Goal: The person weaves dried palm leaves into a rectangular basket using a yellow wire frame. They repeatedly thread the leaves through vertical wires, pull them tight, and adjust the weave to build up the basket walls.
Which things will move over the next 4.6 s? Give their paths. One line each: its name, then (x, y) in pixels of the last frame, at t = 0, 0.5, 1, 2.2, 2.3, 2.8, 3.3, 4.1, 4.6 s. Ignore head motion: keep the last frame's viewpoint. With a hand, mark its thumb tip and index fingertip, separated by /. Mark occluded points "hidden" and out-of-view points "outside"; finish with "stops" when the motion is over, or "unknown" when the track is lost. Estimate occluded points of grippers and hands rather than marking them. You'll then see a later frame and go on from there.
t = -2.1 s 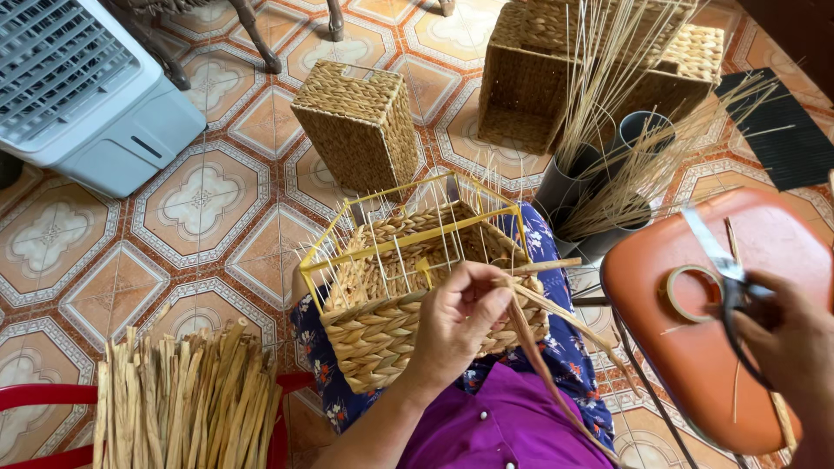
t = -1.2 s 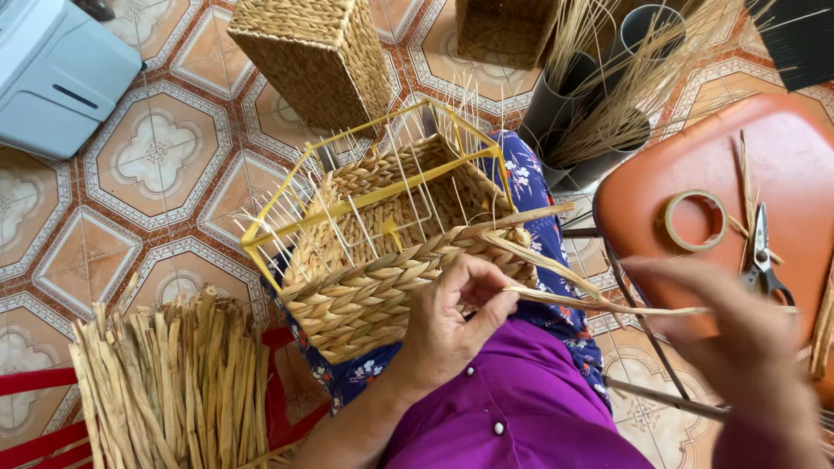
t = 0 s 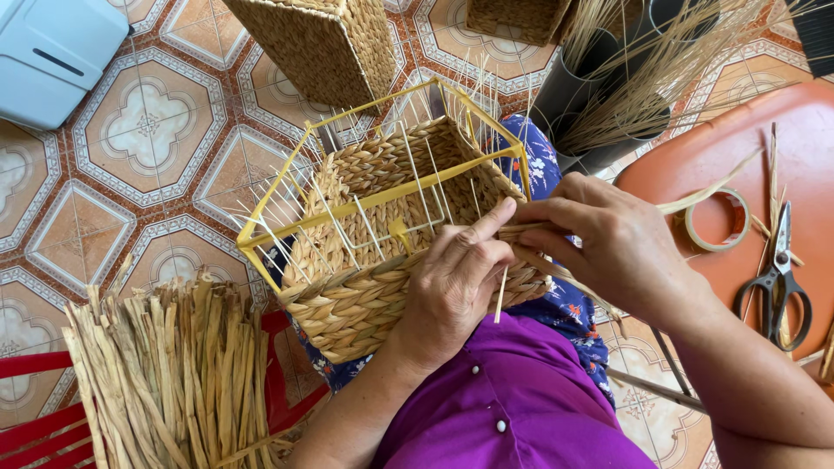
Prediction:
dried palm leaf weaving strand: (671, 206) (674, 195) (535, 78) (555, 187) (543, 145) (549, 303) (420, 308) (417, 320) (483, 360)
left hand: (507, 260)/(506, 253) (515, 225)/(501, 216) (527, 247)/(510, 242) (502, 203)/(500, 193) (493, 209)/(486, 191) (548, 230)/(544, 207) (523, 219)/(526, 214) (505, 199)/(506, 189) (517, 198)/(506, 185)
right hand: (525, 239)/(520, 214) (565, 277)/(577, 264) (525, 214)/(513, 198) (563, 192)/(556, 174) (576, 169)/(567, 166) (609, 310)/(616, 265) (540, 204)/(537, 192) (540, 211)/(537, 178) (521, 220)/(513, 209)

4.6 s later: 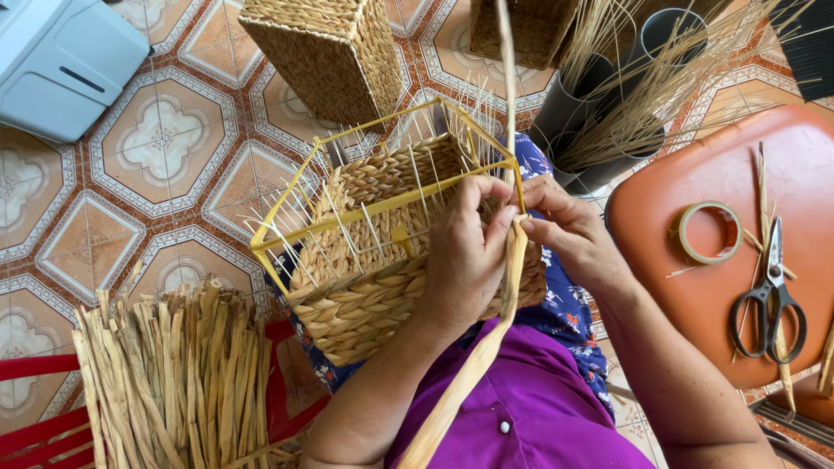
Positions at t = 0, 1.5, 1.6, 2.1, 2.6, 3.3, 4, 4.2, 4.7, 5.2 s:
half-woven basket with yellow wire frame: (401, 238) (413, 235) (414, 232) (412, 232) (411, 229) (410, 226) (411, 222) (410, 224) (400, 228) (397, 213)
dried palm leaf weaving strand: (480, 358) (419, 255) (408, 204) (478, 132) (462, 240) (410, 301) (511, 235) (472, 297) (313, 309) (436, 256)
left hand: (513, 203)/(503, 190) (430, 402)/(446, 408) (451, 367)/(482, 355) (513, 220)/(507, 213) (458, 251)/(447, 236) (446, 233)/(471, 237) (490, 225)/(491, 197) (495, 229)/(490, 221) (463, 268)/(454, 225) (411, 286)/(398, 276)
right hand: (518, 226)/(511, 215) (515, 219)/(515, 204) (516, 210)/(518, 197) (533, 193)/(536, 183) (521, 228)/(515, 208) (497, 233)/(493, 211) (519, 223)/(517, 212) (523, 203)/(516, 196) (478, 216)/(480, 205) (485, 209)/(494, 206)

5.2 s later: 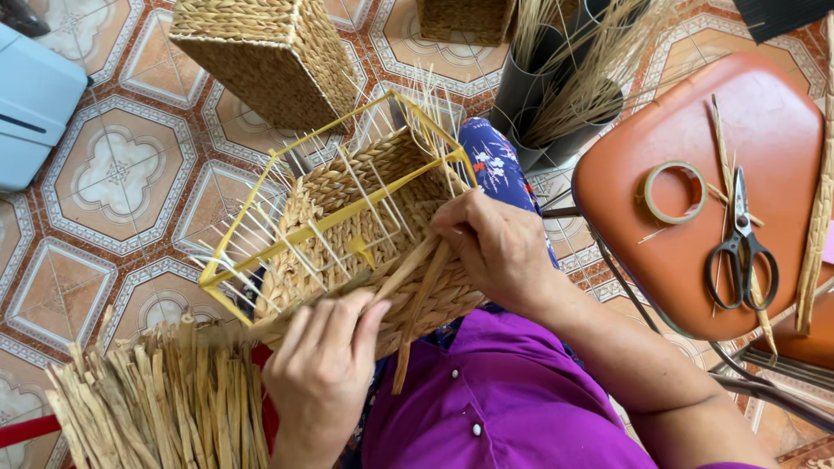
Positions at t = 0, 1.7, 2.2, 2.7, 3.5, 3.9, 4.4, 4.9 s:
half-woven basket with yellow wire frame: (354, 234) hidden (376, 219) (378, 255) (378, 255) (386, 273) stops
dried palm leaf weaving strand: (404, 270) (346, 326) stops
thin pale reed stick: hidden hidden hidden hidden (645, 229) (604, 208) (538, 175) (432, 129)
right hand: (440, 222)/(447, 219) (558, 111)/(578, 97) (569, 101)/(567, 99) outside (815, 198)/(787, 208) (530, 287)/(503, 256) (562, 147)/(555, 162) (464, 214)/(462, 198)

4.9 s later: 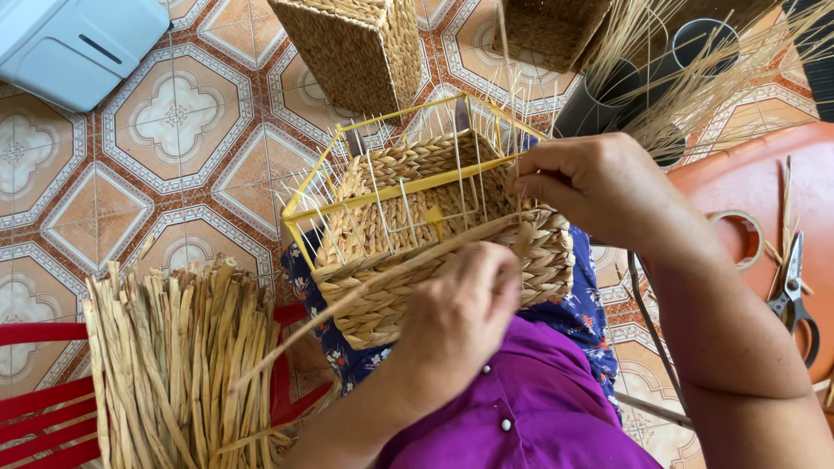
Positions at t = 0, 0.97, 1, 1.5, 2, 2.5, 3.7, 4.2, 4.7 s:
dried palm leaf weaving strand: (371, 284) (325, 268) (325, 267) (338, 276) (354, 346) (443, 249) (553, 103) (428, 268) (439, 248)
thin pale reed stick: (509, 98) (536, 119) (538, 117) (549, 110) (546, 102) (536, 103) hidden (515, 122) (515, 122)
left hand: (512, 275)/(501, 264) (495, 297)/(483, 269) (492, 294)/(479, 265) (482, 295)/(468, 266) (504, 235)/(495, 227) (425, 262)/(424, 239) (484, 219)/(477, 215) (414, 290)/(409, 260) (414, 266)/(403, 249)
right hand: (521, 184)/(521, 170) (507, 229)/(508, 219) (508, 227)/(509, 217) (507, 225)/(514, 214) (523, 223)/(523, 210) (504, 222)/(506, 220) (502, 218)/(503, 210) (494, 227)/(494, 222) (462, 256)/(453, 228)

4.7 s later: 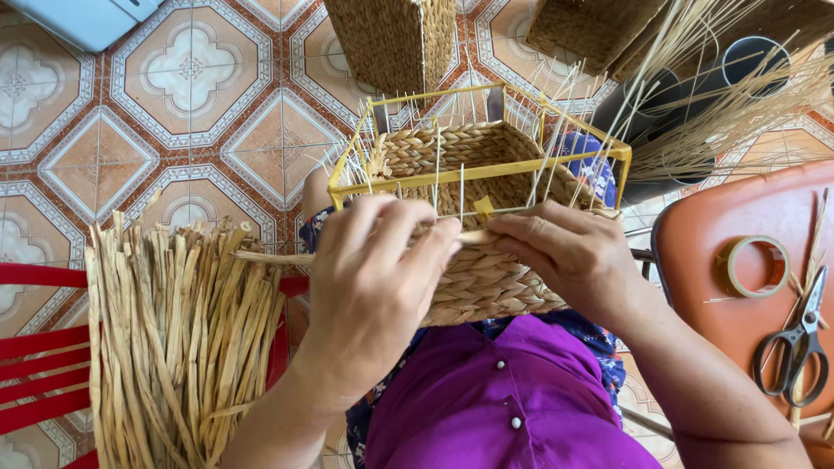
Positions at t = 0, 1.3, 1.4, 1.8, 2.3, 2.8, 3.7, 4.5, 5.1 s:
dried palm leaf weaving strand: (467, 238) (488, 265) (490, 266) (491, 275) (479, 278) (456, 343) (433, 170) (389, 244) (427, 233)
left hand: (458, 251)/(450, 233) (483, 237)/(475, 223) (479, 238)/(477, 222) (480, 229)/(479, 218) (458, 233)/(454, 236) (426, 266)/(428, 271) (368, 208)/(402, 202) (406, 254)/(403, 237) (415, 244)/(425, 229)
right hand: (502, 248)/(498, 218) (513, 235)/(518, 220) (510, 235)/(518, 222) (498, 227)/(502, 214) (517, 231)/(515, 216) (527, 244)/(537, 229) (470, 234)/(470, 215) (470, 233)/(467, 219) (449, 242)/(448, 219)

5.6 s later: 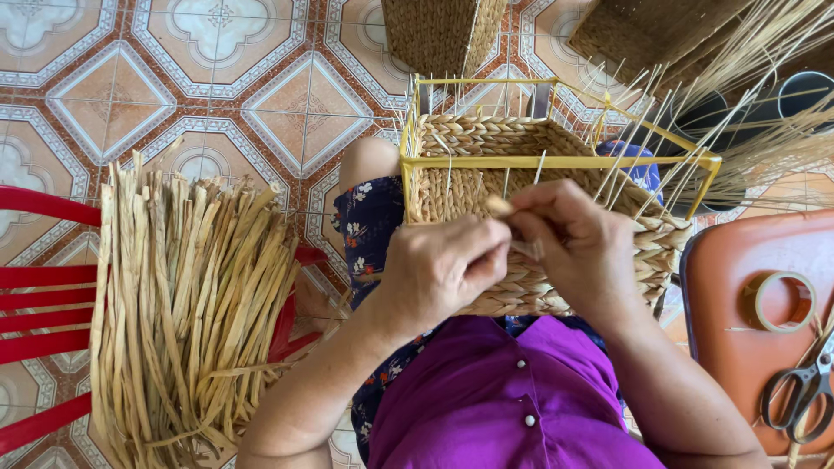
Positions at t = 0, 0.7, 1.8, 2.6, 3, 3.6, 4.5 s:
dried palm leaf weaving strand: (498, 208) (440, 264) (440, 264) (440, 264) (440, 264) hidden hidden
long dried palm leaf: hidden hidden (176, 278) hidden hidden (329, 261) (313, 316)
left hand: (511, 237)/(503, 232) (376, 243)/(383, 229) (198, 243)/(184, 244) (44, 219)/(38, 206) (130, 212)/(76, 159) (496, 240)/(493, 224) (478, 267)/(484, 222)
right hand: (520, 216)/(522, 203) (644, 212)/(644, 207) (711, 265)/(691, 266) (670, 253)/(670, 248) (605, 247)/(600, 224) (540, 250)/(553, 244) (515, 205)/(521, 200)

